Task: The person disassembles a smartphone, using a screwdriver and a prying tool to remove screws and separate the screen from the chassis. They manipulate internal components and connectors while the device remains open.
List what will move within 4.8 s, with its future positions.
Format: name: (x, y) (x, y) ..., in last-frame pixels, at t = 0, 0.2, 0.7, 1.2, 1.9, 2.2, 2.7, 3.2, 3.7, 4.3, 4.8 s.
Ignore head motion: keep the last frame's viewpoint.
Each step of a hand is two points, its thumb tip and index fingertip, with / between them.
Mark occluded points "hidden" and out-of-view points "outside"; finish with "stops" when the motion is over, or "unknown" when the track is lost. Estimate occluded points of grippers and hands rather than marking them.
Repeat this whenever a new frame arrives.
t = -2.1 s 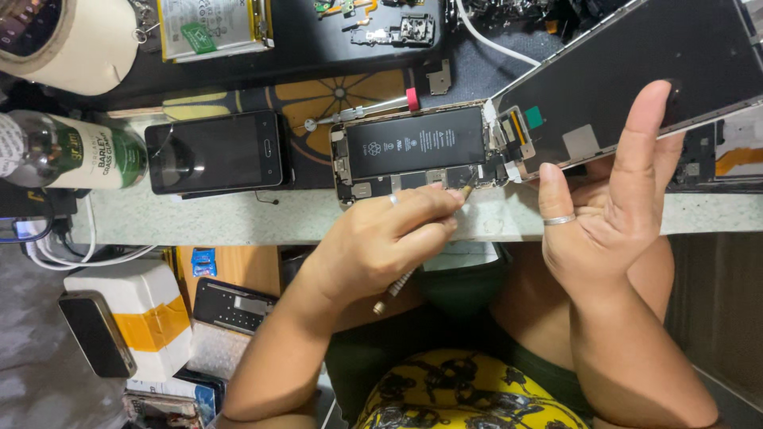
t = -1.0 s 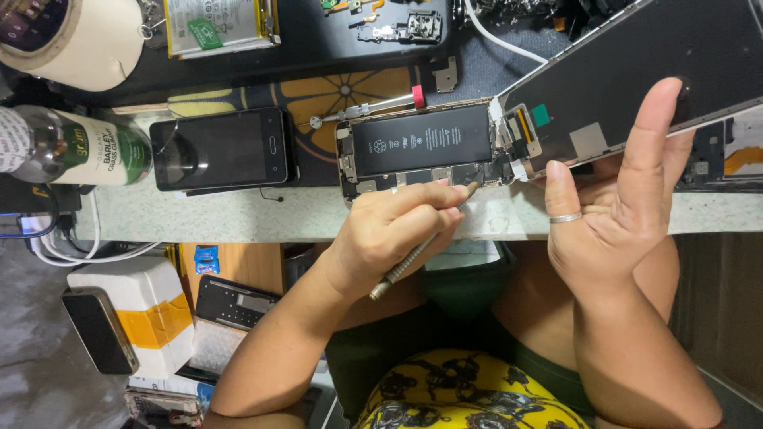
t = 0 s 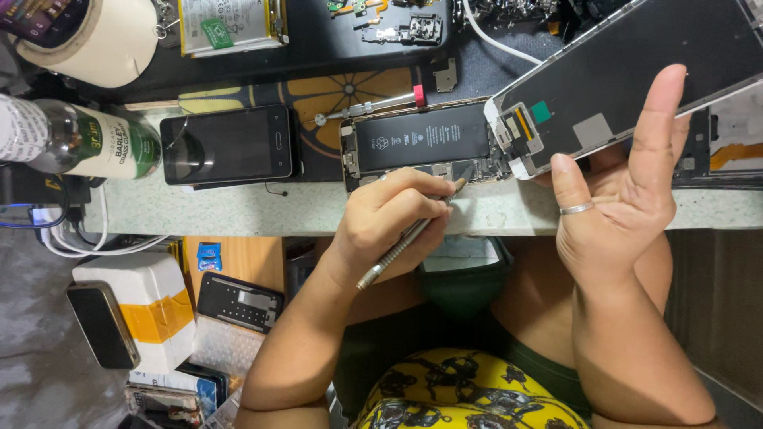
metal craft knife: (415, 229) (414, 232) (456, 221) (468, 215) (465, 209) (474, 206) (469, 203) (402, 205) (405, 213) (409, 209) (408, 206)
left hand: (447, 208)/(434, 209) (445, 210)/(434, 209) (472, 195)/(474, 179) (469, 190)/(508, 151) (477, 172)/(486, 145) (493, 174)/(491, 155) (480, 175)/(492, 157) (448, 190)/(445, 167) (439, 215)/(440, 196) (448, 205)/(442, 190) (446, 201)/(443, 188)
right hand: (556, 163)/(655, 101) (556, 161)/(656, 105) (546, 169)/(651, 113) (531, 172)/(655, 98) (529, 166)/(665, 109) (530, 168)/(670, 109) (535, 167)/(673, 107) (535, 168)/(677, 106) (535, 171)/(679, 99) (538, 170)/(680, 91) (539, 163)/(672, 93)

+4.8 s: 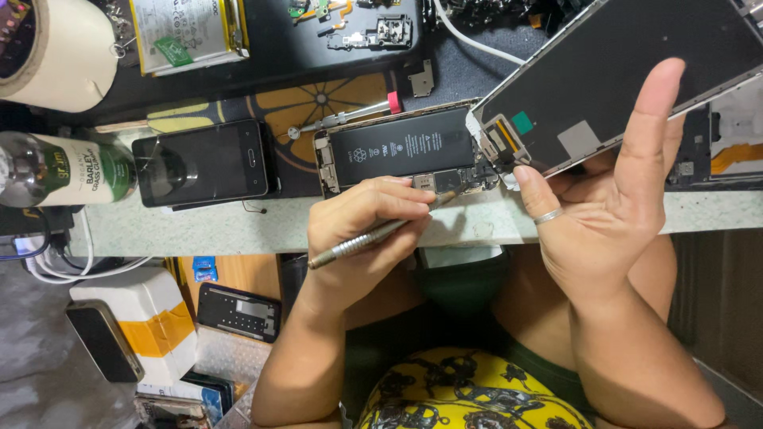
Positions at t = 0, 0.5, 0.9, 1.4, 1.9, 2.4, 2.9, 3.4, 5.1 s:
white-framed phone screen assembly: (620, 74) (615, 76) (622, 74) (629, 73) (661, 77) (630, 92) (622, 99) outside hidden
metal craft knife: (384, 229) (384, 229) (362, 218) (361, 225) (360, 237) (365, 252) (369, 271) (360, 260) (338, 241)
left hand: (425, 220)/(419, 209) (421, 223)/(418, 212) (395, 217)/(394, 205) (389, 220)/(397, 206) (399, 218)/(404, 219) (402, 230)/(408, 232) (406, 243)/(412, 246) (395, 235)/(402, 236) (372, 207)/(370, 209)
right hand: (522, 174)/(659, 98) (521, 176)/(658, 104) (524, 174)/(665, 103) (541, 167)/(669, 103) (511, 174)/(704, 109) (499, 216)/(717, 80) (504, 221)/(704, 67) outside outside

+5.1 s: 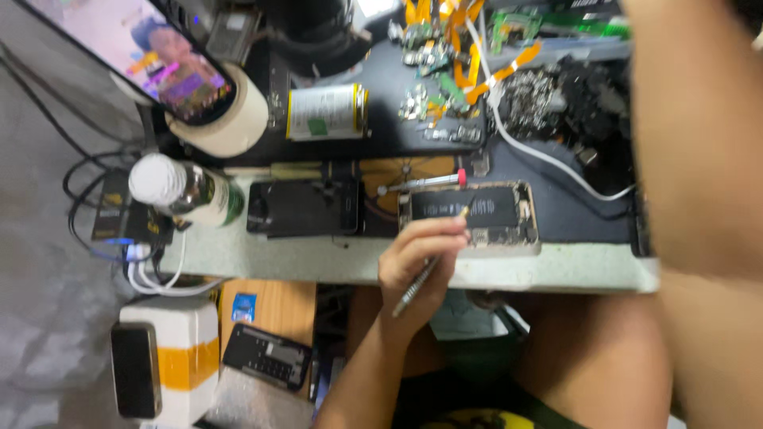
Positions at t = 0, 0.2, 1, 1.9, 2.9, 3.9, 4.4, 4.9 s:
metal craft knife: (429, 265) (404, 262) (363, 260) (352, 262) (336, 267) (388, 230) (317, 222) (317, 221)
red-capped precision screwdriver: (427, 182) (427, 182) (427, 182) (427, 182) (403, 192) (397, 189) (307, 191) (313, 197)
open phone chassis with black battery: (471, 216) (471, 216) (465, 224) (470, 235) stops
left hand: (455, 243)/(458, 241) (433, 245)/(433, 238) (386, 235)/(385, 231) (372, 236)/(371, 235) (352, 239)/(353, 238) (402, 194)/(391, 171) (330, 186)/(303, 176) (336, 183)/(312, 185)

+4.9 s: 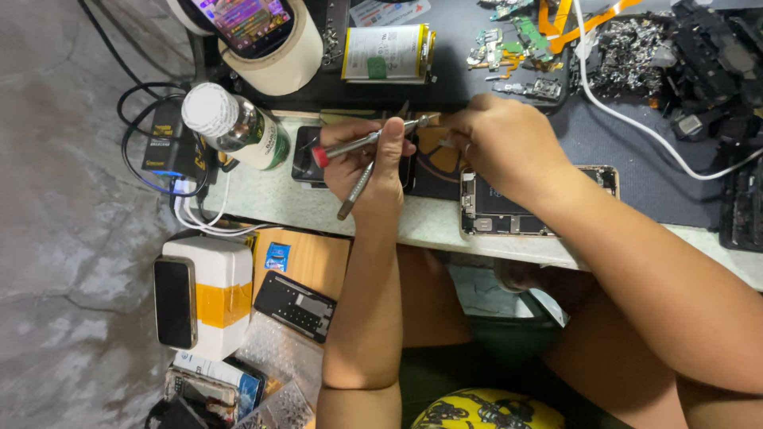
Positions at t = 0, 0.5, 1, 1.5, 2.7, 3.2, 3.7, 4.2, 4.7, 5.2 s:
metal craft knife: (370, 167) (377, 174) (379, 172) (379, 172) (370, 178) (369, 181) (371, 179) (363, 179) stops
red-capped precision screwdriver: (370, 139) (382, 145) (382, 143) (383, 143) (363, 158) (362, 162) (366, 162) (356, 165) stops
left hand: (397, 127)/(369, 126) (412, 130)/(392, 133) (415, 128)/(396, 131) (417, 127)/(400, 130) (385, 136)/(362, 140) (383, 141)/(360, 146) (386, 145)/(362, 148) (376, 143)/(352, 150) stops
right hand: (452, 141)/(446, 127) (441, 139)/(444, 116) (451, 135)/(440, 124) (450, 128)/(447, 120) (454, 142)/(454, 135) (487, 84)/(487, 84) unknown

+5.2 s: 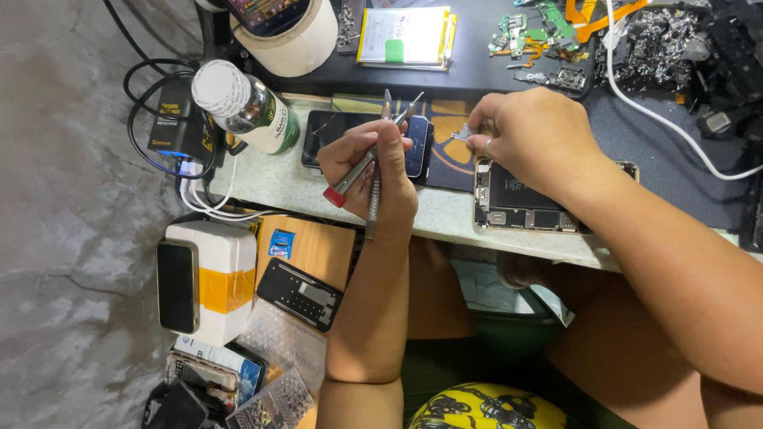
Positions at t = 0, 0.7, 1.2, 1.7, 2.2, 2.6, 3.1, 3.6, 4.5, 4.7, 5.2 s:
metal craft knife: (378, 169) (375, 171) (372, 168) (384, 171) (385, 172) (385, 175) (372, 173) (361, 180) (404, 175) (423, 186) (433, 185)
red-capped precision screwdriver: (370, 154) (367, 155) (367, 155) (379, 162) (379, 158) (379, 160) (363, 158) (354, 162) (396, 164) (417, 177) (426, 179)
open phone chassis with black battery: (552, 198) (552, 198) (552, 198) (552, 198) (552, 198) (552, 198) (552, 198) (552, 198) (549, 198) (538, 203) (526, 209)
small metal shield plate: (464, 133) (458, 132) (458, 132) (458, 132) (466, 130) (464, 132) (450, 102) (377, 66) (402, 70) stops
silver battery with yellow edges: (405, 37) (405, 37) (414, 20) (426, 5) (426, 5) (426, 5) (426, 5) hidden hidden hidden hidden
left hand: (391, 133)/(365, 140) (387, 134)/(362, 141) (386, 133)/(361, 139) (400, 140)/(376, 142) (399, 137)/(375, 140) (398, 140)/(375, 144) (380, 140)/(358, 145) (365, 142)/(345, 147) (419, 149)/(403, 144) (443, 164)/(422, 153) (450, 172)/(422, 158)
right hand: (470, 142)/(477, 124) (436, 83)/(444, 32) (446, 52)/(450, 16) unknown

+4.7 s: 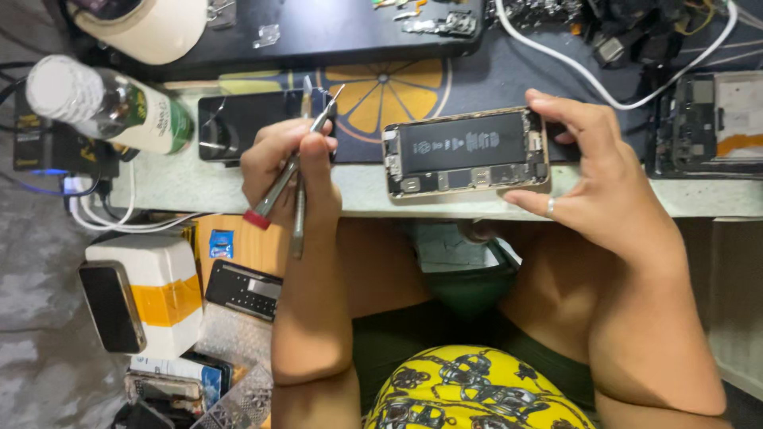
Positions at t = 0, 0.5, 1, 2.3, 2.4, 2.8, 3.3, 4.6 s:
metal craft knife: (302, 170) (306, 170) (309, 166) (303, 173) (301, 175) (301, 171) (304, 172) (420, 246)
red-capped precision screwdriver: (292, 162) (295, 165) (300, 165) (295, 169) (293, 173) (293, 168) (297, 169) (423, 246)
open phone chassis with black battery: (466, 154) (456, 160) (453, 163) (463, 158) (463, 159) (460, 156) (459, 155) (451, 144)
left hand: (315, 142)/(295, 132) (319, 152)/(289, 140) (320, 152)/(285, 144) (317, 154)/(291, 148) (316, 155)/(292, 148) (321, 147)/(294, 141) (322, 149)/(296, 142) (449, 253)/(426, 227)
right hand: (512, 199)/(542, 103) (512, 192)/(540, 105) (508, 190)/(544, 104) (513, 197)/(568, 87) (513, 197)/(565, 89) (511, 196)/(556, 88) (511, 200)/(576, 78) (514, 197)/(526, 171)

